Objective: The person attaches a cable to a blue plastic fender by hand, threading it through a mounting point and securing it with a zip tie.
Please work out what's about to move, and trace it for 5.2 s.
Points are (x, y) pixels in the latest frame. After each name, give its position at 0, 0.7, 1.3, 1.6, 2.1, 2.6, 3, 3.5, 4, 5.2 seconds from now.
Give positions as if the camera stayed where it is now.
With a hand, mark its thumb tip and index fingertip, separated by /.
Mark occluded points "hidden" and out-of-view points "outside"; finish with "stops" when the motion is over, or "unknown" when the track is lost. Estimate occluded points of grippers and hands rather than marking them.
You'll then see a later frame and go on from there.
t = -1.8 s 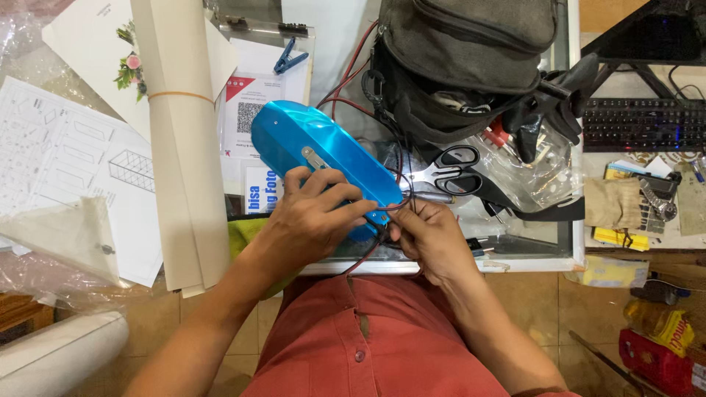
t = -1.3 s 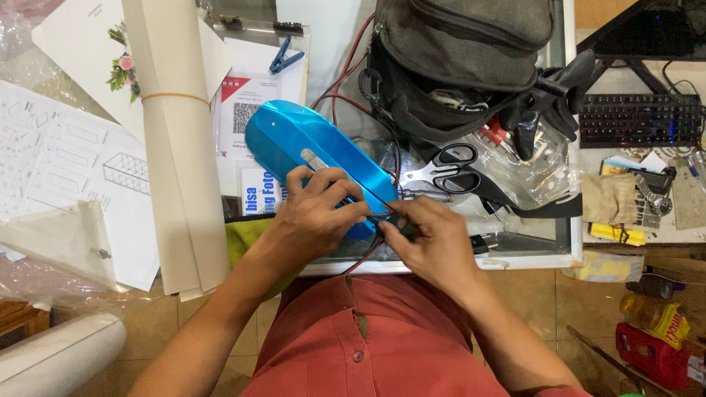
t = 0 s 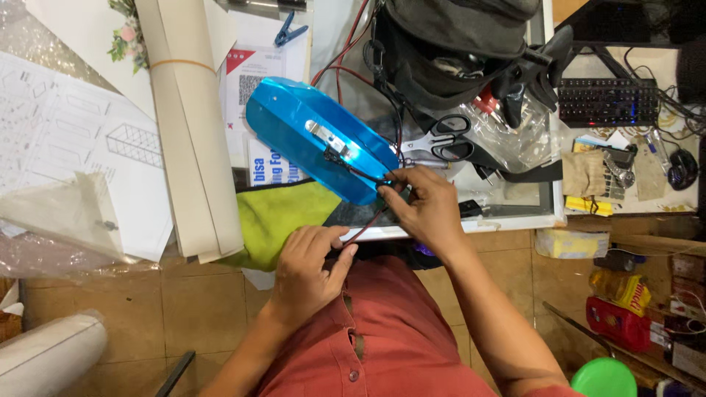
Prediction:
blue plastic fender: (320, 139) (309, 134) (305, 153) (299, 151) (295, 152) (290, 145) (283, 148) (285, 140) (283, 138) (277, 127)
red and black cable: (370, 179) (379, 197) (370, 209) (359, 192) (360, 199) (337, 176) (342, 181) (338, 178) (336, 171) (342, 192)
black zip tie: hidden hidden hidden hidden hidden hidden (362, 174) (352, 170) (351, 167) (398, 180)
left hand: (349, 249)/(344, 233) (360, 213)/(372, 209) (356, 228)/(369, 227) (359, 221)/(356, 218) (348, 182)/(347, 191) (341, 180)/(334, 196) (290, 172)/(275, 158) (328, 171)/(316, 162) (337, 177)/(311, 156) (318, 158)/(307, 151)
right hand: (383, 190)/(390, 176) (381, 172)/(382, 170) (368, 192)/(378, 192) (363, 194)/(374, 192) (369, 175)/(371, 178) (356, 192)/(358, 182) (355, 190)/(356, 182) (352, 191)/(353, 183) (350, 185)/(353, 180) (424, 191)/(421, 185)

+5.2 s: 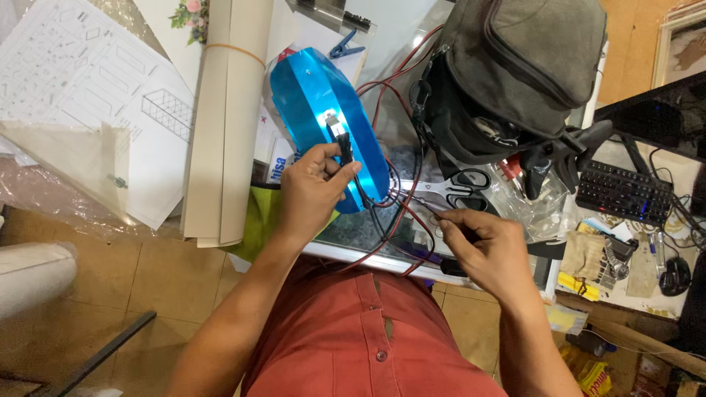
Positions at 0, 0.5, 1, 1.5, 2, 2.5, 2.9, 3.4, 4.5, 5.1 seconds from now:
blue plastic fender: (329, 124) (330, 126) (328, 126) (324, 126) (328, 126) (330, 123) (333, 122) (339, 115) (348, 111) (346, 119)
black zip tie: (424, 206) (403, 169) (363, 147) (353, 143) (409, 189) (418, 206) (417, 202) (421, 198) (403, 194) (405, 183)
left hand: (358, 165)/(347, 154) (359, 165)/(344, 150) (358, 166)/(342, 153) (357, 165)/(331, 145) (357, 160)/(341, 155) (360, 164)/(345, 155) (363, 161)/(344, 154) (363, 162)/(345, 158) (368, 159)/(352, 155) (364, 154)/(347, 150)
right hand: (446, 224)/(443, 217) (419, 176)/(416, 167) (387, 159)/(371, 143) (375, 155)/(354, 142) (427, 195)/(426, 187) (444, 216)/(440, 208) (438, 207)/(436, 197) (443, 206)/(438, 195) (419, 203)/(412, 192) (411, 200)/(414, 176)

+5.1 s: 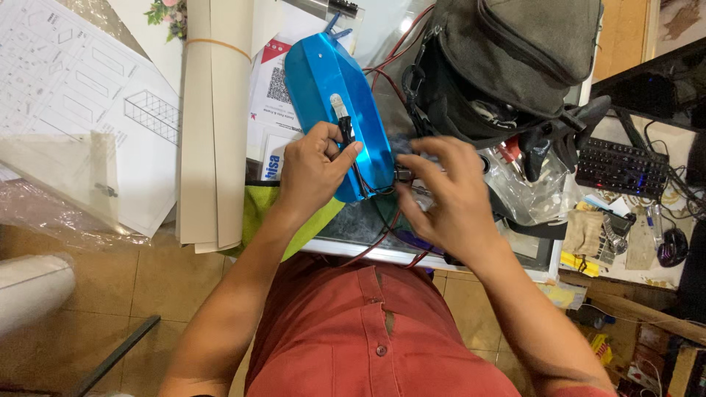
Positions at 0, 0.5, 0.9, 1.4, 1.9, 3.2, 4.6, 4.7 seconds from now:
blue plastic fender: (338, 111) (337, 108) (334, 112) (328, 110) (329, 108) (332, 97) (337, 89) (335, 84)
red and black cable: (366, 192) (378, 179) (377, 172) (376, 172) (377, 170) (389, 156) (394, 149) (394, 146)
black zip tie: (401, 173) (402, 163) (402, 156) (391, 140) (388, 143) (400, 127) (400, 107) (399, 102)
left hand: (359, 146)/(340, 143) (352, 125)/(340, 134) (350, 121)/(339, 134) (345, 121)/(334, 130) (348, 118)/(336, 129) (357, 108)/(342, 124) (356, 102)/(344, 116) (355, 98)/(342, 111)
right hand: (409, 191)/(411, 167) (393, 215)/(380, 200) (369, 193)/(359, 191) (373, 191)/(369, 188) (376, 202)/(372, 197) (393, 184)/(389, 184) (401, 178)/(401, 172) (396, 188)/(396, 178)

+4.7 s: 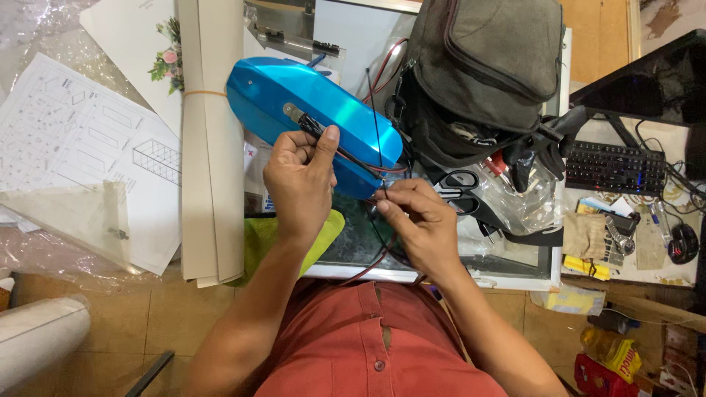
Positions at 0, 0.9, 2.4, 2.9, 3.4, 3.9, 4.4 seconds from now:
blue plastic fender: (314, 119) (304, 118) (299, 121) stops
black zip tie: (376, 128) (378, 113) stops
right hand: (382, 207)/(382, 197) (389, 184)/(381, 181) (392, 166)/(382, 174) (386, 171)/(377, 174) (393, 169)/(383, 170) (395, 169)/(386, 165) (396, 167)/(388, 164)

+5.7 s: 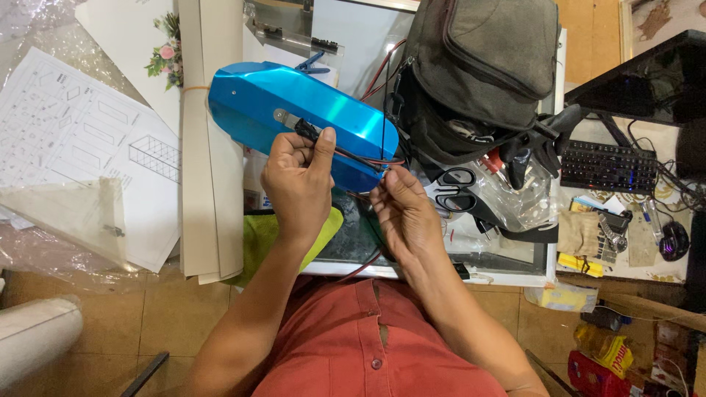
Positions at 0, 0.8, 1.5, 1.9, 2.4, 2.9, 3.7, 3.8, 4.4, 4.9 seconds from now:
blue plastic fender: (303, 119) (308, 120) (304, 118) (310, 124) (313, 125) (313, 135) (314, 144) (315, 143) (313, 145) (310, 147)
red and black cable: (375, 162) (377, 163) (373, 164) (376, 170) (377, 171) (375, 188) (361, 202) (363, 200) (364, 203) (366, 206)
black zip tie: (384, 112) (388, 126) (384, 116) (385, 122) (382, 125) (390, 180) (385, 216) (403, 225) (400, 225) (379, 173)
left hand: (330, 130)/(318, 146) (332, 130)/(321, 143) (329, 129)/(319, 143) (332, 132)/(319, 149) (334, 135)/(322, 150) (346, 148)/(328, 162) (342, 164)/(326, 167) (344, 162)/(325, 164) (346, 222)/(358, 199) (359, 215)/(356, 205)
right hand: (394, 174)/(391, 169) (395, 178)/(388, 168) (381, 186)/(372, 179) (387, 181)/(378, 180) (386, 184)/(375, 177) (385, 205)/(401, 195) (369, 210)/(374, 207) (380, 216)/(386, 214) (380, 217)/(385, 212) (387, 186)/(391, 182)

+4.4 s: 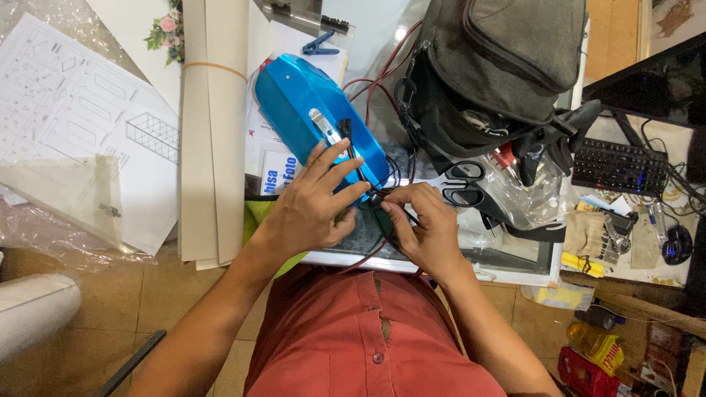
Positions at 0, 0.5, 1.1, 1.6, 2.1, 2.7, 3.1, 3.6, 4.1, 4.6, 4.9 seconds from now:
black zip tie: (406, 214) (386, 159) (390, 164) (389, 158) (389, 159) (389, 165) (389, 165) (387, 169) (387, 173) (389, 188) hidden
left hand: (350, 209)/(364, 186) (364, 202)/(361, 192) (365, 202)/(361, 195) (367, 206)/(364, 196) (362, 204)/(355, 197) (355, 208)/(347, 210) (354, 206)/(348, 206) (351, 214)/(344, 215) stops
right hand: (386, 205)/(391, 200) (394, 173)/(397, 169) (405, 178)/(407, 169) (410, 173)/(403, 163) (407, 171)/(403, 163) (410, 171)/(407, 167) (404, 177)/(403, 175) (392, 185)/(394, 182) (394, 188)/(393, 184) (394, 191)/(393, 180) (401, 194)/(398, 185)

